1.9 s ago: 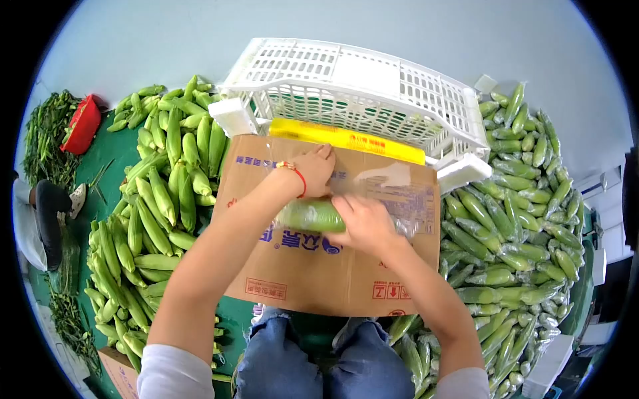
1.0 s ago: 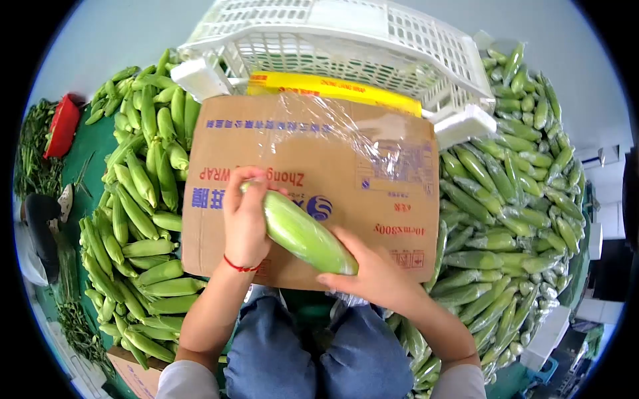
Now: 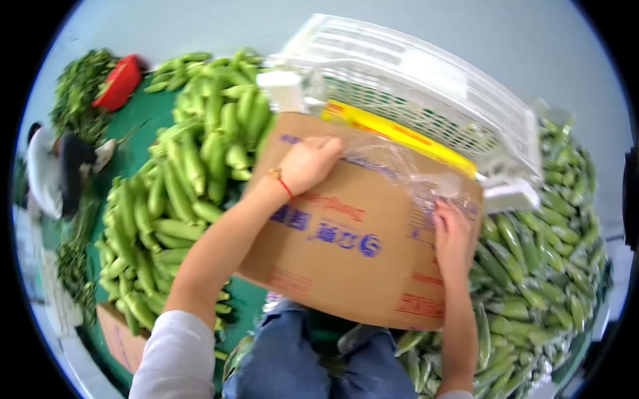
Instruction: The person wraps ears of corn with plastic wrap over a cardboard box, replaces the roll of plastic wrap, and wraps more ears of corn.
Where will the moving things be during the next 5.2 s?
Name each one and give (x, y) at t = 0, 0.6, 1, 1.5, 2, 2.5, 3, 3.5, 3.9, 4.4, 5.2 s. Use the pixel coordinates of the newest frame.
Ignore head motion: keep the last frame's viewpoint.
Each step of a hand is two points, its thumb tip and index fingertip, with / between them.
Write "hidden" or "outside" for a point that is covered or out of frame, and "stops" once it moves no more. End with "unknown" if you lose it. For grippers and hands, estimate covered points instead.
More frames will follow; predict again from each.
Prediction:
ear of corn in green husk: (177, 188) (177, 188) (177, 188) (177, 188) (174, 184) (375, 284) (353, 257) (367, 247) (363, 213) (401, 304) (431, 323)
left hand: (334, 156)/(332, 152) (275, 243)/(271, 239) (269, 195)/(267, 194) (255, 311)/(259, 307) (183, 195)/(181, 197) (342, 289)/(366, 263) (337, 222)/(332, 221) (374, 212)/(373, 164) (370, 179)/(380, 146) (393, 282)/(418, 257) (356, 276)/(368, 284)
right hand: (435, 222)/(440, 210) (415, 242)/(420, 227) (426, 223)/(429, 215) (422, 332)/(422, 331) (412, 332)/(413, 333) (426, 344)/(425, 336) (384, 254)/(391, 251) (370, 269)/(383, 241) (369, 236)/(390, 210) (410, 278)/(374, 291) (509, 288)/(503, 259)

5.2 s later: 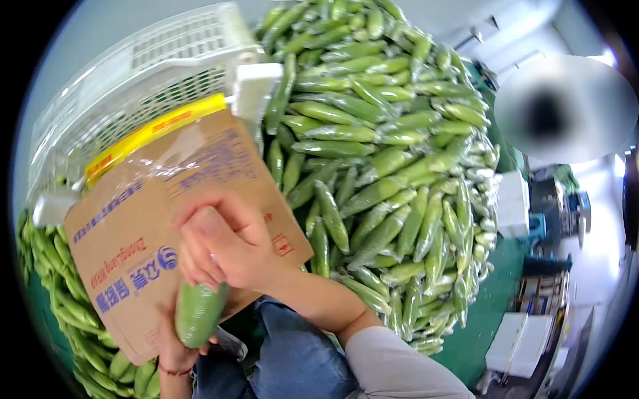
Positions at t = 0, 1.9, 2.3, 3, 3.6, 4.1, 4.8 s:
ear of corn in green husk: (111, 333) (111, 333) (115, 324) (135, 290) (143, 271) (113, 262) (157, 303)
left hand: (158, 299)/(190, 289) (129, 331)/(131, 338) unknown
right hand: (216, 213)/(175, 195) (265, 270)/(269, 265) unknown

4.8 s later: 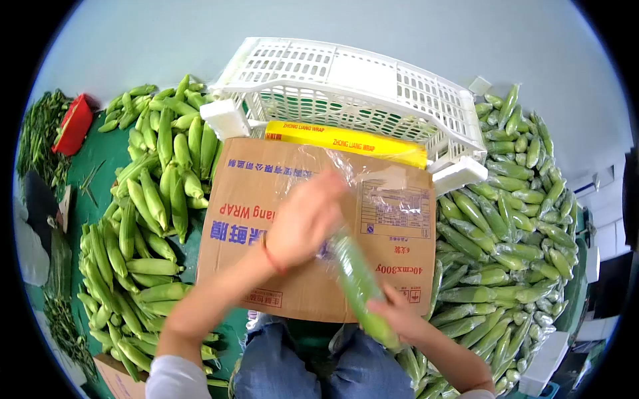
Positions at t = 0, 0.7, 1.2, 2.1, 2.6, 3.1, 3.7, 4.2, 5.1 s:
ear of corn in green husk: (359, 284) (350, 273) (426, 271) hidden hidden hidden hidden hidden hidden
ear of corn in green husk: (153, 198) (153, 198) (153, 198) (153, 198) (153, 198) (151, 197) (353, 277) (317, 254) (310, 254)
left hand: (337, 210)/(342, 180) (279, 233)/(295, 247) (369, 319)/(367, 267) (289, 180)/(290, 163) (243, 310)/(244, 305) (157, 210)/(148, 204) (310, 289)/(330, 264) (271, 216)/(275, 214) (320, 194)/(325, 158)
right hand: (364, 306)/(353, 287) (389, 284)/(399, 261) (454, 281)/(459, 247) (398, 201)/(402, 190) (403, 303)/(402, 300) (395, 308)/(394, 308) (403, 314)/(402, 306) (349, 249)/(359, 242) (327, 275)/(338, 247)

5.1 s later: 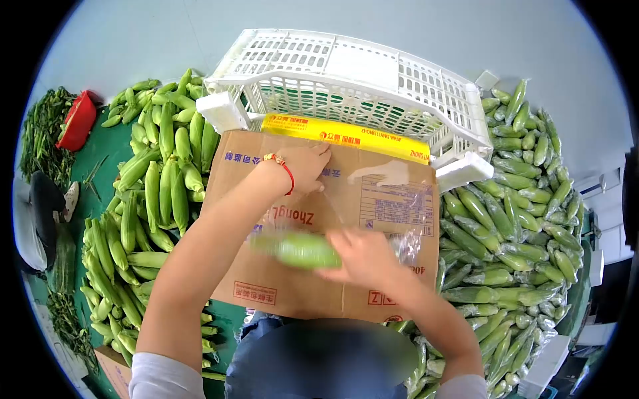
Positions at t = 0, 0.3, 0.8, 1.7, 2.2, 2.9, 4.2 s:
ear of corn in green husk: (305, 250) (359, 287) (320, 251) (454, 335) hidden hidden hidden
ear of corn in pale green husk: hidden hidden hidden hidden hidden (139, 263) (311, 250)
left hand: (318, 188)/(324, 151) (339, 238)/(350, 209) (284, 199)/(283, 187) (385, 316)/(416, 283) (279, 198)/(278, 171) (184, 277)/(173, 270) (250, 288)/(242, 268)
right hand: (322, 272)/(334, 244) (360, 299)/(346, 301) (338, 289)/(345, 258) (465, 336)/(456, 326) (401, 237)/(409, 217) (398, 294)/(398, 297) (336, 252)/(345, 237)

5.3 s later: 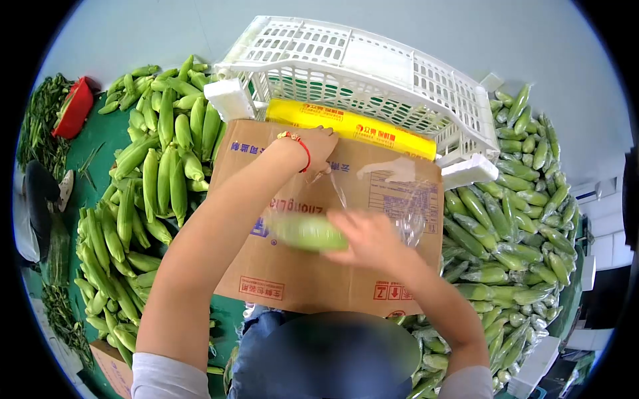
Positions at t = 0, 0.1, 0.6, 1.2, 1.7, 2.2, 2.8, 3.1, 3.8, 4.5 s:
ear of corn in pale green husk: (313, 232) (314, 296) (337, 273) (363, 276) (466, 280) (503, 257) stops
ear of corn in green husk: (150, 184) (150, 184) (150, 184) (150, 184) (150, 184) (150, 184) (150, 184) (149, 183) (332, 237) (340, 274)
left hand: (325, 168)/(328, 141) (324, 168)/(332, 140) (324, 226)/(332, 190) (316, 252)/(337, 270) (380, 310)/(409, 276) (291, 152)/(295, 143) (171, 225)/(153, 213) (152, 194)/(156, 201) (300, 252)/(319, 214) (319, 289)/(316, 263)
right hand: (329, 251)/(334, 217) (334, 313)/(333, 277) (355, 254)/(312, 287) (492, 241)/(478, 225) (492, 278)/(478, 270) (393, 182)/(394, 175) (384, 298)/(383, 300) (389, 299)/(390, 297) (365, 239)/(373, 223) (344, 247)/(364, 251)

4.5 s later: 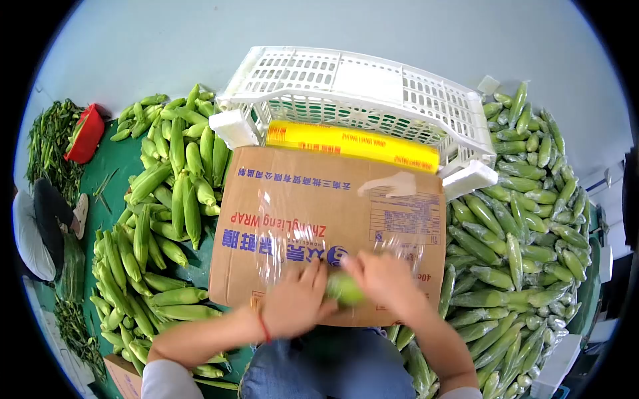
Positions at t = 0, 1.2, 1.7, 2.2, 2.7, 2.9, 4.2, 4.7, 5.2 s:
ear of corn in green husk: (341, 287) (368, 296) (341, 269) (479, 295) (525, 264) (533, 257) stops
ear of corn in green husk: (141, 236) (141, 236) hidden hidden hidden hidden hidden (188, 254) (365, 271)
left hand: (324, 303)/(321, 279) (351, 268)/(372, 253) (275, 220)/(286, 222) (356, 330)/(345, 280) (312, 280)/(316, 243) (291, 198)/(291, 171) unknown
right hand: (346, 263)/(367, 265) (377, 287)/(354, 295) (361, 302)/(372, 267) (488, 278)/(476, 233) (514, 253)/(509, 242) (412, 226)/(419, 203) unknown

